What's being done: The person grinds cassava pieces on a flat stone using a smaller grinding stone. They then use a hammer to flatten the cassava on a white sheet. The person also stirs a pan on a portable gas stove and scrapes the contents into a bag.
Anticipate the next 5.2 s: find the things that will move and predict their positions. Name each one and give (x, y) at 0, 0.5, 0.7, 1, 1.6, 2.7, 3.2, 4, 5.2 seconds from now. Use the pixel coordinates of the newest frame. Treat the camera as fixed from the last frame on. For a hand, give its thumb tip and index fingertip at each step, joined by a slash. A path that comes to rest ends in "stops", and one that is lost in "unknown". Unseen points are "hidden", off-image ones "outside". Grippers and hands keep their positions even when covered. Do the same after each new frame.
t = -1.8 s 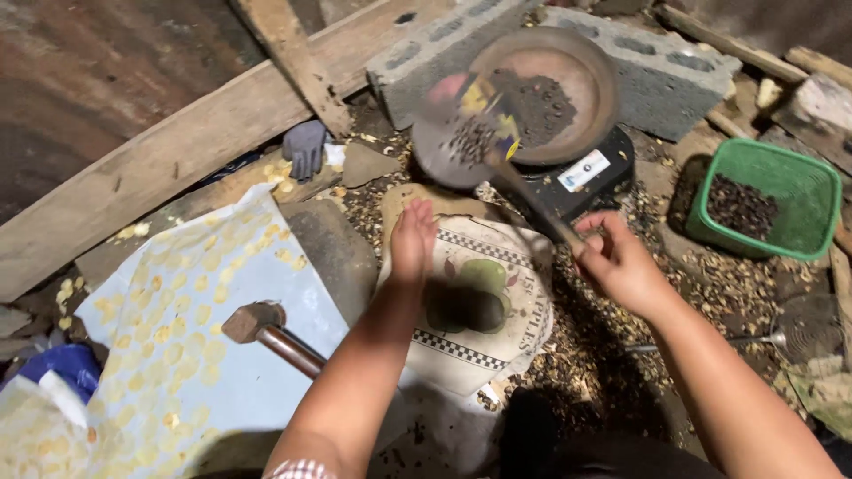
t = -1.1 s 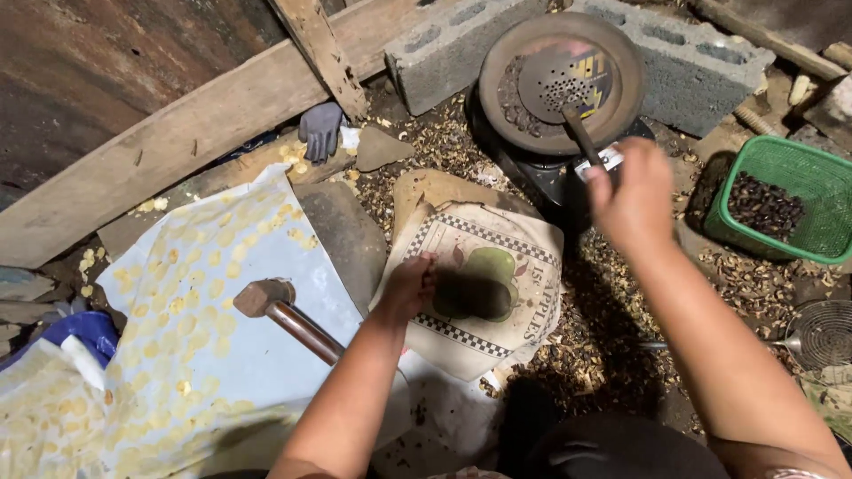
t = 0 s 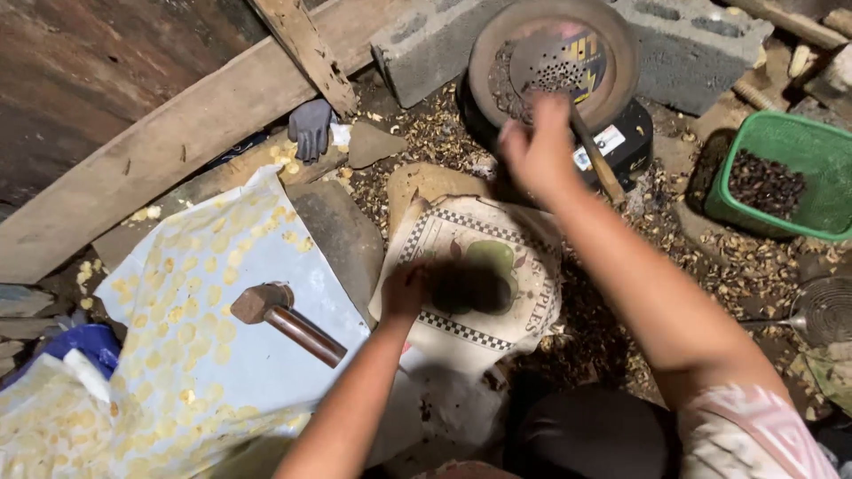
small round grey stone: (487, 291) (526, 264) (523, 265) (483, 284) (493, 283) (490, 285) (475, 280) (511, 264) (516, 251)
left hand: (420, 272)/(425, 263) (478, 272)/(480, 267) (481, 283)/(477, 275) (464, 284)/(463, 276) (465, 282)/(459, 276) (467, 277)/(460, 276) (452, 280)/(449, 277) (483, 275)/(474, 266) (483, 286)/(480, 282)
right hand: (504, 151)/(522, 123) (514, 261)/(518, 250) (517, 279)/(526, 250) (484, 299)/(481, 265) (495, 300)/(496, 269) (491, 297)/(491, 271) (480, 298)/(475, 269) (514, 285)/(516, 253) (508, 309)/(511, 300)

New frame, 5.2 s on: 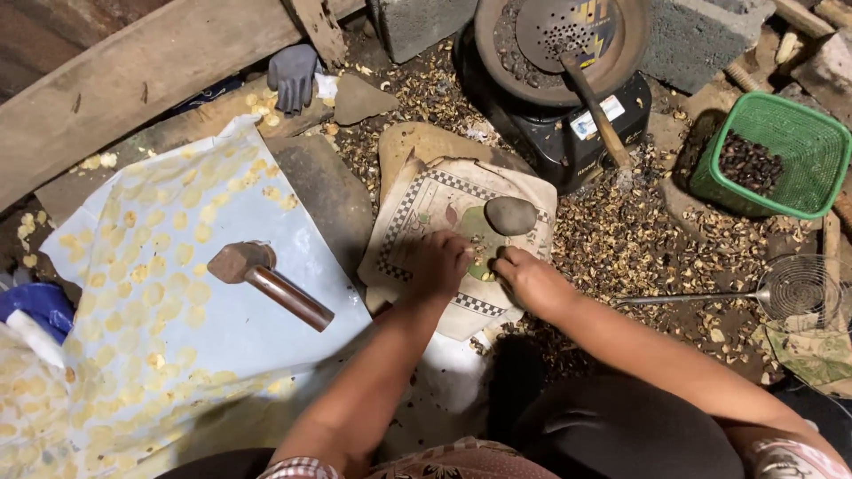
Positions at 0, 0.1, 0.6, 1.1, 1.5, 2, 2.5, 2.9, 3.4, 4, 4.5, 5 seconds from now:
square-headed metal hammer: (262, 278) (262, 278) (262, 278) (262, 278) (262, 278) (274, 264) (246, 170) (277, 218) (265, 209) (251, 209) (134, 118) (248, 207)
left hand: (470, 254)/(467, 250) (465, 247)/(464, 247) (448, 252)/(448, 253) (401, 220)/(414, 211) (47, 283)/(61, 265) (199, 267)/(197, 256) (268, 220)/(267, 219) (187, 252)/(180, 247) (181, 263)/(177, 252) (180, 263)/(179, 252) (231, 213)/(215, 194) (185, 279)/(169, 269)
right hand: (495, 277)/(498, 269) (499, 278)/(503, 270) (488, 267)/(492, 260) (483, 240)/(479, 230) (317, 297)/(321, 284) (267, 284)/(296, 272) (229, 203)/(229, 226) (266, 233)/(299, 216) (258, 223)/(287, 214) (238, 223)/(276, 209) (143, 170)/(149, 189) (242, 225)/(271, 216)

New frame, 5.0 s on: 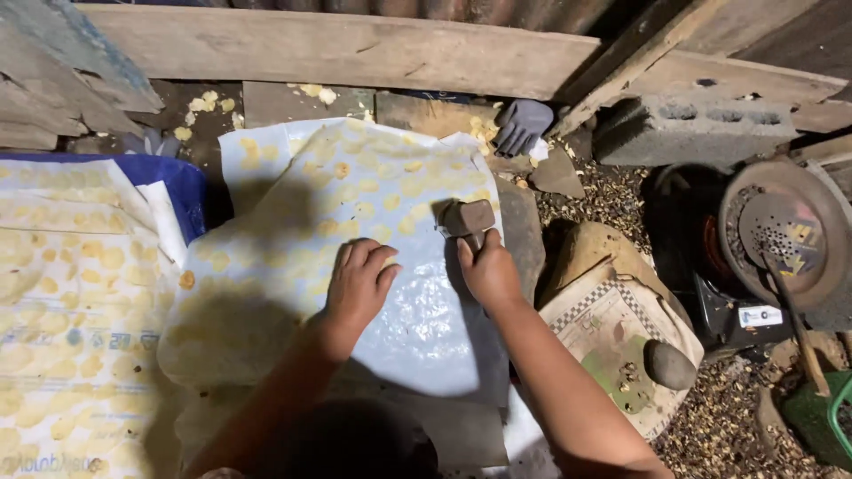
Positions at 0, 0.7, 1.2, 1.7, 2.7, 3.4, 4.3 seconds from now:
square-headed metal hammer: (473, 229) (469, 220) (485, 218) (492, 216) (486, 191) (470, 196) (463, 225)
left hand: (398, 267)/(392, 250) (373, 249)/(383, 241) (371, 219)/(377, 213) (423, 226)/(422, 224) (391, 279)/(360, 237) stops
right hand: (460, 242)/(483, 246) (458, 236)/(481, 240) (468, 229)/(491, 235) (476, 234)/(491, 248) (463, 218)/(488, 231) (449, 219)/(478, 227) (445, 238)/(474, 242)

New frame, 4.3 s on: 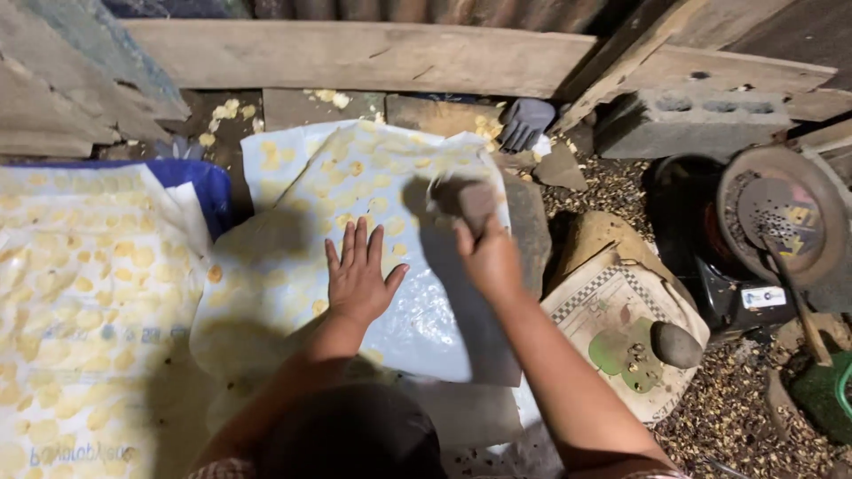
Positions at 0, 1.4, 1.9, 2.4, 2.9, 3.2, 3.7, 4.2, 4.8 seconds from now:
perforated metal spatula with wooden handle: (771, 245) (838, 259) (836, 277) outside (808, 263) outside outside (829, 272) (843, 271)
square-headed metal hammer: (473, 213) (465, 297) stops
left hand: (408, 266)/(380, 227) (584, 420)/(594, 363) (568, 430)/(571, 381) (564, 443)/(576, 389) (568, 449)/(574, 393) (582, 450)/(589, 395) (566, 448)/(571, 391) (562, 448)/(568, 392) (562, 449)/(566, 399)
right hand: (456, 226)/(483, 229) (830, 327)/(828, 311) (836, 337)/(828, 325) outside (828, 331)/(812, 314) (843, 349)/outside (843, 345)/(849, 325) (837, 350)/(825, 333) (834, 350)/(830, 335)

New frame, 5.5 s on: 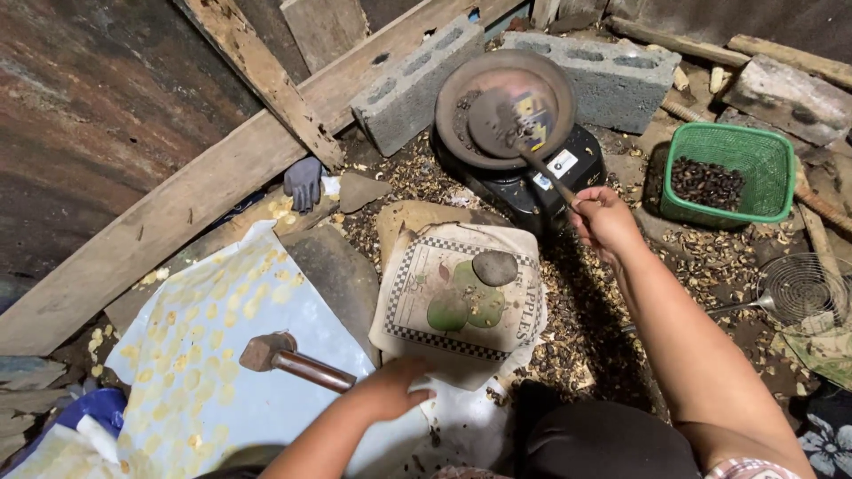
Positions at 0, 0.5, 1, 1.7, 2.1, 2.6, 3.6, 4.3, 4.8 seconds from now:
perforated metal spatula with wooden handle: (524, 152) (523, 152) (528, 144) (533, 145) (497, 166) (515, 143) (505, 135) stops
small round grey stone: (494, 267) (494, 267) (494, 267) (494, 267) (494, 267) (494, 267) (453, 284) (466, 280) (457, 271)
left hand: (427, 394)/(430, 374) (422, 264)/(425, 266) (432, 257)/(436, 248) (436, 255)/(444, 249) (410, 219)/(429, 217) (457, 280)/(453, 284) (441, 292)/(442, 284) (449, 291)/(443, 285) (433, 292)/(429, 280)
right hand: (579, 205)/(578, 200) (581, 207)/(586, 199) (585, 203)/(591, 193) (588, 202)/(597, 194) (591, 232)/(588, 220) (557, 186)/(571, 179) (458, 297)/(451, 274) (467, 292)/(464, 269) (459, 282)/(459, 262)

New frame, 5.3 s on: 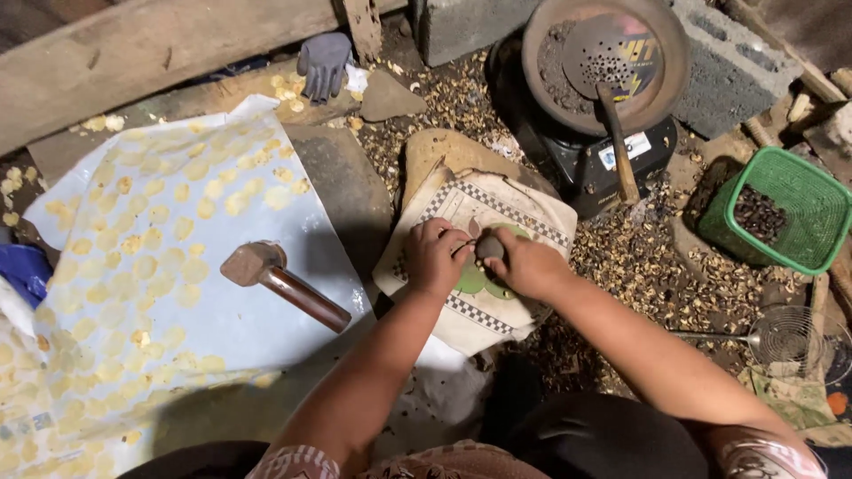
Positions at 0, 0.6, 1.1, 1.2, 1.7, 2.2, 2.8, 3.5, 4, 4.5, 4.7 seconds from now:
small round grey stone: (490, 246) (482, 227) (477, 229) (462, 239) (473, 232) (448, 237) (463, 241) (460, 223) (496, 206) (505, 211) (505, 211)
left hand: (470, 251)/(466, 239) (447, 250)/(449, 241) (457, 249)/(451, 231) (446, 249)/(443, 232) (444, 243)/(442, 235) (434, 244)/(429, 235) (445, 239)/(441, 231) (437, 251)/(430, 219) (444, 245)/(442, 232) (440, 233)/(440, 233) (437, 229)/(438, 235)
right hand: (492, 262)/(495, 234) (484, 239)/(493, 218) (476, 247)/(484, 220) (469, 253)/(472, 224) (474, 246)/(483, 224) (456, 256)/(457, 228) (470, 260)/(469, 231) (460, 240)/(470, 218) (502, 237)/(490, 201) (478, 260)/(482, 253) (470, 258)/(474, 253)

